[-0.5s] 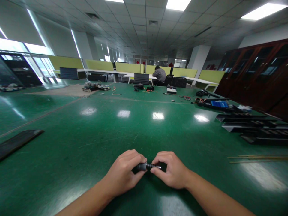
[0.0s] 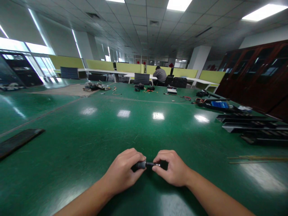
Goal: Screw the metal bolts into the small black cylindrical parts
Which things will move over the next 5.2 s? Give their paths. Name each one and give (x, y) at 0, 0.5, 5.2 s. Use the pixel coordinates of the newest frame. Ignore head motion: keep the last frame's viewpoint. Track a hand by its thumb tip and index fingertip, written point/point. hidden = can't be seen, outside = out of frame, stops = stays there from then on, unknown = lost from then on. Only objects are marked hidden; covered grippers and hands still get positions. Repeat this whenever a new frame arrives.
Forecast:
left hand: (143, 167)/(146, 163) (142, 166)/(144, 161) (121, 145)/(119, 135)
right hand: (155, 168)/(155, 168) (155, 167)/(155, 166) (154, 168)/(152, 162)

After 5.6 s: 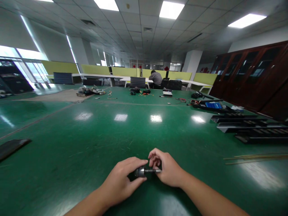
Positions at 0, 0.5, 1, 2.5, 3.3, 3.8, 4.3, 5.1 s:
black and silver cylindrical part with bolt: (144, 172) (144, 172) (142, 171) (141, 170) (141, 169) (140, 169) stops
left hand: (143, 178)/(149, 164) (141, 178)/(145, 167) (140, 177)/(144, 165) (140, 177)/(143, 165) (139, 175)/(142, 164) (139, 174)/(142, 163) stops
right hand: (157, 171)/(149, 161) (150, 181)/(146, 168) (148, 177)/(146, 171) (149, 174)/(148, 172) (149, 173)/(149, 171) stops

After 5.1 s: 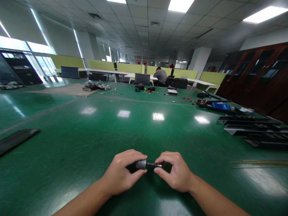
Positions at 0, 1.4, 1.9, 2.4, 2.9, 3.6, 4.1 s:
left hand: (144, 170)/(148, 160) (143, 168)/(147, 157) (143, 168)/(147, 157) (143, 167)/(146, 157) (142, 166)/(145, 156) stops
right hand: (157, 170)/(156, 169) (156, 168)/(157, 168) (157, 167)/(158, 167) (157, 167)/(158, 167) (158, 166)/(158, 166) (159, 164)/(159, 166) (159, 163)/(160, 166)

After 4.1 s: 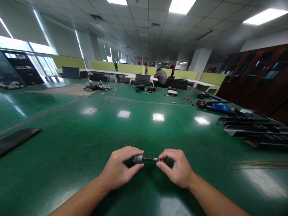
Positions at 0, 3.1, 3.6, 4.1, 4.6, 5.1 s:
black and silver cylindrical part with bolt: hidden hidden hidden (86, 146) (148, 167) (149, 172)
right hand: (159, 163)/(159, 165) (158, 203)/(147, 184) (158, 203)/(147, 185) (156, 176)/(152, 168) (154, 188)/(151, 161) (154, 182)/(151, 170)

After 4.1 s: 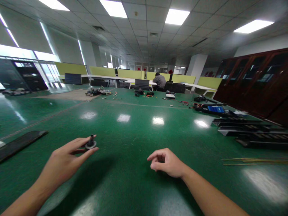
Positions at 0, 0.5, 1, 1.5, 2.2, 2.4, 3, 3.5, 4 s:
black and silver cylindrical part with bolt: (91, 143) (144, 160) (145, 165) (146, 166) (145, 165) (144, 165) (143, 164) (143, 163) (142, 161)
left hand: (96, 150)/(93, 138) (142, 165)/(147, 156) (143, 170)/(146, 162) (144, 171)/(146, 162) (143, 170)/(145, 162) (143, 170)/(145, 162) (142, 169)/(144, 161) (141, 168)/(143, 159) (140, 166)/(142, 157)
right hand: (151, 167)/(148, 162) (149, 177)/(147, 155) (150, 173)/(147, 164) (149, 171)/(147, 168) (150, 171)/(148, 168) (150, 171)/(148, 168) (151, 169)/(149, 168) (150, 167)/(150, 167) (152, 165)/(151, 164)

